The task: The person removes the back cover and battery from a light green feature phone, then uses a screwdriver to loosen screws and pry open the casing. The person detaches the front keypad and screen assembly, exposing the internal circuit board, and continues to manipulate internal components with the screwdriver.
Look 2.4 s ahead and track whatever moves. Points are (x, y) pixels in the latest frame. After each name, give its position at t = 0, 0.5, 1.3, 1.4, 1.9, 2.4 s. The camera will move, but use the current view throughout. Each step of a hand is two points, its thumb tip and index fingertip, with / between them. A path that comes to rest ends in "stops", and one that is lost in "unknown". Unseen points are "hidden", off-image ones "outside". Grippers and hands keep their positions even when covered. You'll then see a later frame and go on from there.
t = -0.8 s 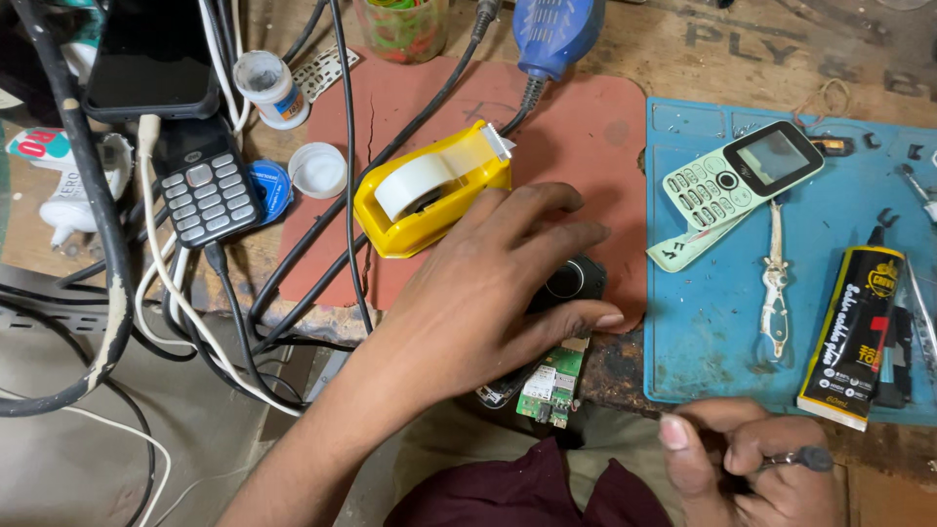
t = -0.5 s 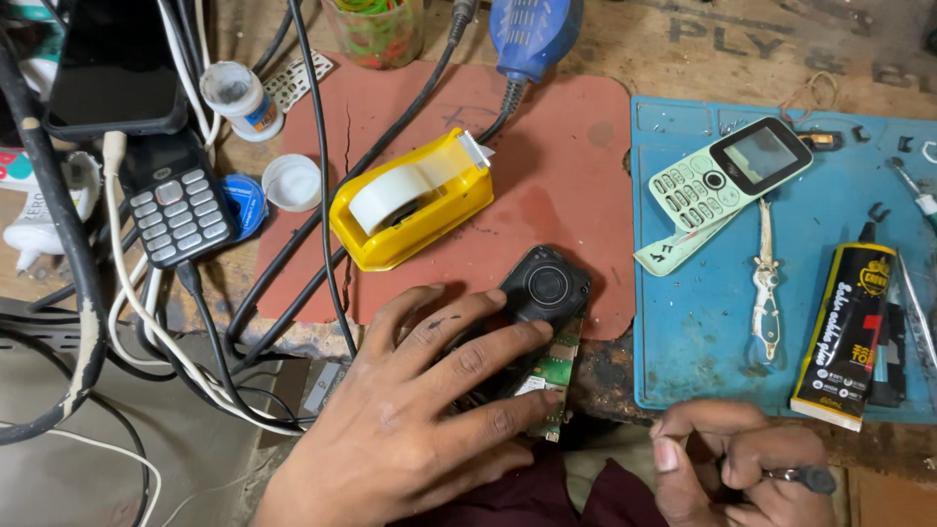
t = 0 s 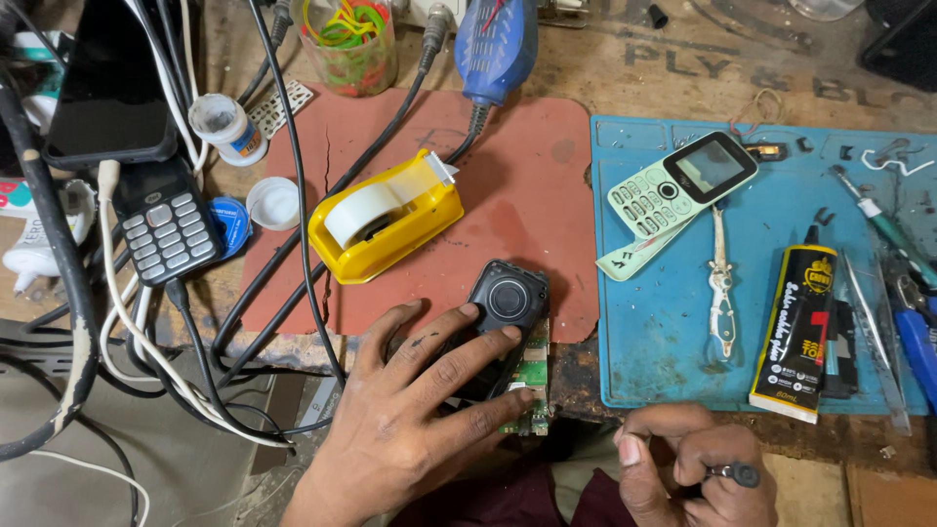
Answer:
yellow tape dispenser: (387, 217) (387, 216) (524, 334) (524, 332) (532, 332) (532, 332)
small green screwdriver with dark cap: (725, 473) (465, 252) (530, 323) (534, 316) (719, 242) (568, 201)
left hand: (499, 433)/(527, 392) (493, 411)/(514, 384) (509, 393)/(522, 386) (505, 395)/(518, 388) (516, 425)/(504, 408) (485, 495)/(464, 467)
right hand: (633, 442)/(687, 458) (469, 298)/(491, 238) (538, 399)/(555, 321) (534, 397)/(550, 315) (726, 269)/(718, 283) (597, 155)/(626, 95)

